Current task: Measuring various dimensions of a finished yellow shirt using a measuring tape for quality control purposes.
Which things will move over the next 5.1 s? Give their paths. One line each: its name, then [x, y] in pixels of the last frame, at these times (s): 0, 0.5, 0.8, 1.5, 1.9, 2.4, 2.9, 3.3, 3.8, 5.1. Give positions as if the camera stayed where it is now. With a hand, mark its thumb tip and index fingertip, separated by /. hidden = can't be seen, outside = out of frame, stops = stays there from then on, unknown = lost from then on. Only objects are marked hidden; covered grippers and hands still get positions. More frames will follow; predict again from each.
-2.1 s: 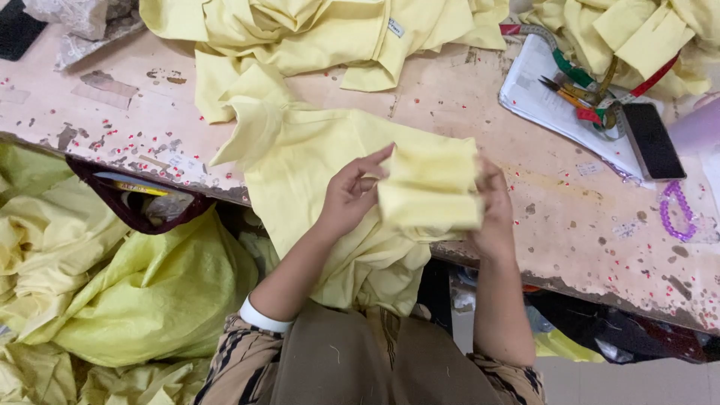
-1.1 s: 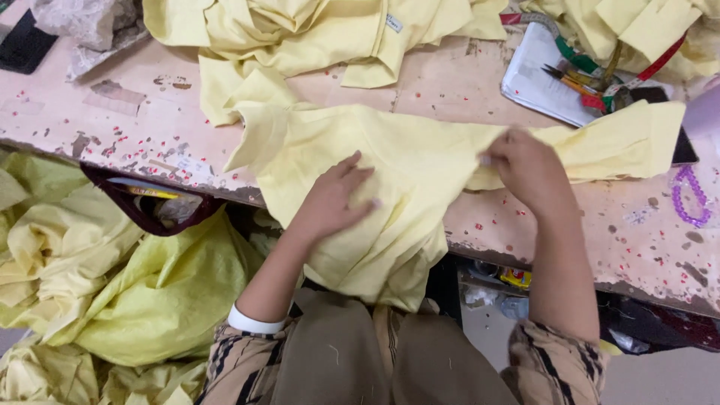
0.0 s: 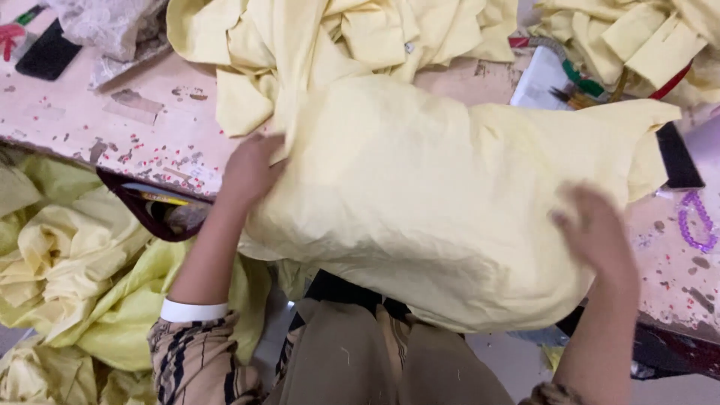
yellow long-sleeved shirt: [416, 202] [416, 200] [416, 208] [385, 240] [357, 151] [412, 212] [410, 219] [402, 188] [409, 200] [426, 209]
left hand: [286, 160]/[287, 137] [339, 146]/[332, 119] [291, 148]/[273, 136] [218, 111]/[213, 74] [135, 90]/[85, 55] [321, 144]/[315, 127] [262, 169]/[269, 175] [266, 22]/[260, 3] [476, 169]/[439, 159] [436, 218]/[443, 176]
right hand: [556, 212]/[572, 187] [430, 210]/[435, 170] [527, 140]/[525, 138] [273, 222]/[253, 177] [545, 66]/[547, 43] [648, 189]/[675, 158] [564, 195]/[556, 198] [710, 108]/outside [478, 277]/[492, 273] [537, 204]/[560, 181]

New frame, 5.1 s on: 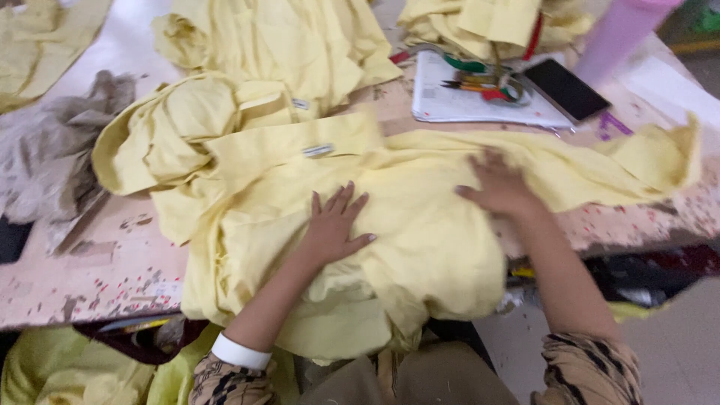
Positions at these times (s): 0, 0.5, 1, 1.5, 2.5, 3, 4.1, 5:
yellow long-sleeved shirt: [366, 231] [351, 224] [360, 234] [360, 235] [367, 237] [367, 222] [367, 213] [376, 226]
bundled yellow shirt: [186, 129] [186, 129] [186, 129] [186, 129] [186, 129] [186, 129] [198, 97] [201, 105]
flat stack of yellow shirts: [287, 47] [287, 47] [287, 47] [287, 47] [277, 17] [267, 15] [304, 37] [304, 37]
left hand: [374, 237]/[367, 197] [371, 244]/[375, 235] [409, 120]/[370, 122] [348, 153]/[346, 146] [328, 112]/[323, 101] [304, 82]/[303, 65] [267, 95]/[235, 56] [342, 148]/[343, 115]
right hand: [456, 186]/[470, 158] [401, 141]/[389, 137] [423, 144]/[422, 133] [437, 117]/[437, 120] [409, 160]/[408, 132] [400, 149]/[403, 125] [399, 144]/[399, 120] [461, 114]/[455, 99]

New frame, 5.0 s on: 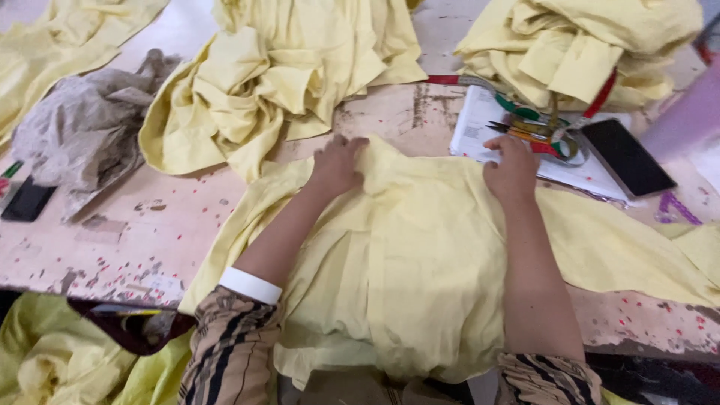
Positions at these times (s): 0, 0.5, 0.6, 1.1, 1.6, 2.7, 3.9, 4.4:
yellow long-sleeved shirt: [377, 264] [370, 255] [370, 260] [356, 262] [337, 262] [349, 279] [336, 267] [356, 263]
left hand: [357, 178]/[364, 143] [340, 167]/[330, 148] [330, 173]/[330, 155] [323, 193]/[323, 171] [231, 261]/[224, 243] [312, 374]/[315, 340] [118, 185]/[106, 176] [344, 317]/[329, 295]
right hand: [490, 165]/[487, 147] [460, 178]/[452, 163] [442, 174]/[434, 158] [392, 182]/[396, 143] [285, 169]/[306, 176] [374, 174]/[375, 167] [339, 232]/[333, 232] [387, 192]/[385, 183]

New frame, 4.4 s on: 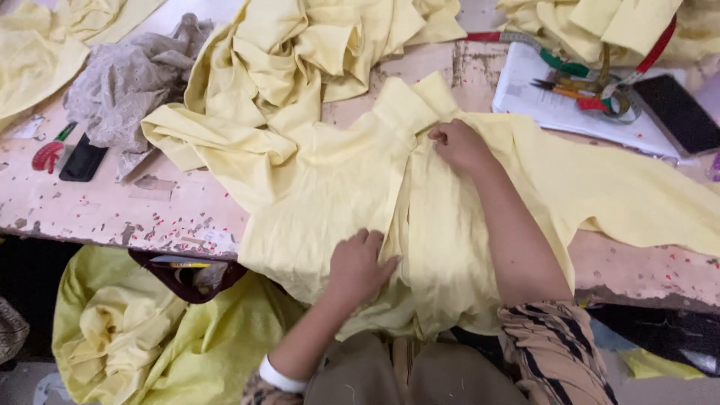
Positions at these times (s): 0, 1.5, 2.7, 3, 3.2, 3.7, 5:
yellow long-sleeved shirt: [405, 214] [407, 207] [410, 203] [409, 203] [408, 205] [407, 201] [422, 209]
left hand: [398, 261]/[381, 242] [419, 291]/[425, 274] [424, 166]/[423, 138] [425, 170]/[420, 136] [425, 171]/[420, 137] [424, 166]/[418, 136] [441, 186]/[437, 145]
right hand: [435, 147]/[432, 138] [413, 120]/[416, 118] [425, 112]/[422, 111] [420, 112]/[417, 108] [422, 110]/[419, 107] [423, 109]/[420, 106] [594, 189]/[588, 197]

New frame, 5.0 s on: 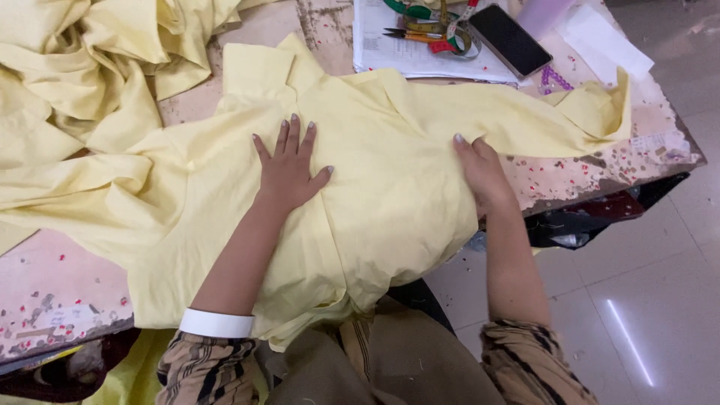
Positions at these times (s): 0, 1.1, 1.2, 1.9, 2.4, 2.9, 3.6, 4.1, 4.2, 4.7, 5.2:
yellow long-sleeved shirt: [321, 197] [319, 199] [310, 204] [307, 199] [317, 202] [302, 203] stops
multicolored measuring tape: [442, 28] [442, 28] [442, 28] [442, 28] [442, 28] [442, 28] [398, 37] [337, 95] [290, 201] [339, 189] [337, 240]
orange-handled thread snips: [411, 34] [411, 34] [411, 34] [411, 34] [411, 34] [392, 38] [249, 41] stops
left hand: [330, 171]/[313, 128] [330, 171]/[305, 125] [311, 148]/[288, 104] [126, 241]/[115, 255] [131, 257]/[111, 248] [158, 274]/[140, 246] [255, 236]/[244, 213] [255, 239]/[195, 199] [268, 252]/[188, 207] [235, 235]/[225, 208] [246, 260]/[246, 252]
right hand: [463, 138]/[461, 145] [390, 169]/[401, 118] [332, 163]/[328, 111] [264, 204]/[268, 159] [267, 203]/[274, 156] [396, 46]/[388, 29] [323, 30]/[322, 8] [285, 155]/[277, 155] [261, 344]/[268, 324] [382, 147]/[384, 122] [294, 199]/[325, 197]

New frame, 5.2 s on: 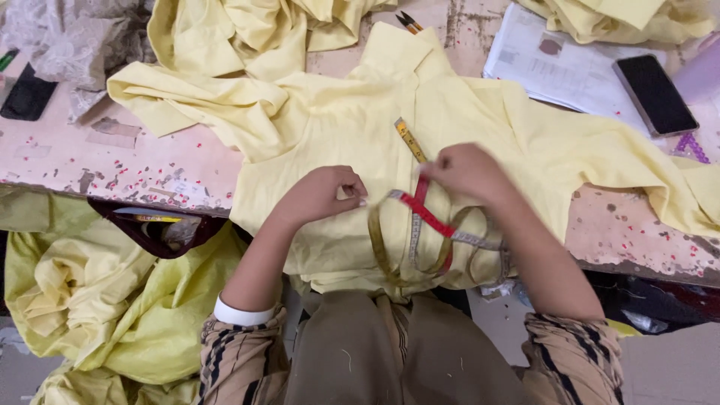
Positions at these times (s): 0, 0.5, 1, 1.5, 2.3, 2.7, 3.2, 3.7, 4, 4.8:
multicolored measuring tape: [430, 225] [436, 243] [395, 253] [457, 255] [416, 258] [417, 243] [412, 234] [412, 235] [412, 233] [434, 224]
left hand: [359, 206]/[361, 199] [415, 203]/[426, 202] [362, 186]/[352, 179] [255, 192]/[252, 192] [407, 204]/[402, 205] [408, 198]/[405, 202] [404, 198]/[401, 203] [404, 197]/[400, 202] [404, 197]/[400, 201] [407, 176]/[403, 172]
right hand: [417, 171]/[439, 181] [446, 178]/[444, 161] [418, 290]/[403, 272] [492, 270]/[487, 268] [581, 196]/[606, 184] [549, 107]/[543, 81] [548, 98]/[543, 82] [546, 98]/[541, 82] [548, 100]/[541, 81] [437, 143]/[426, 113]

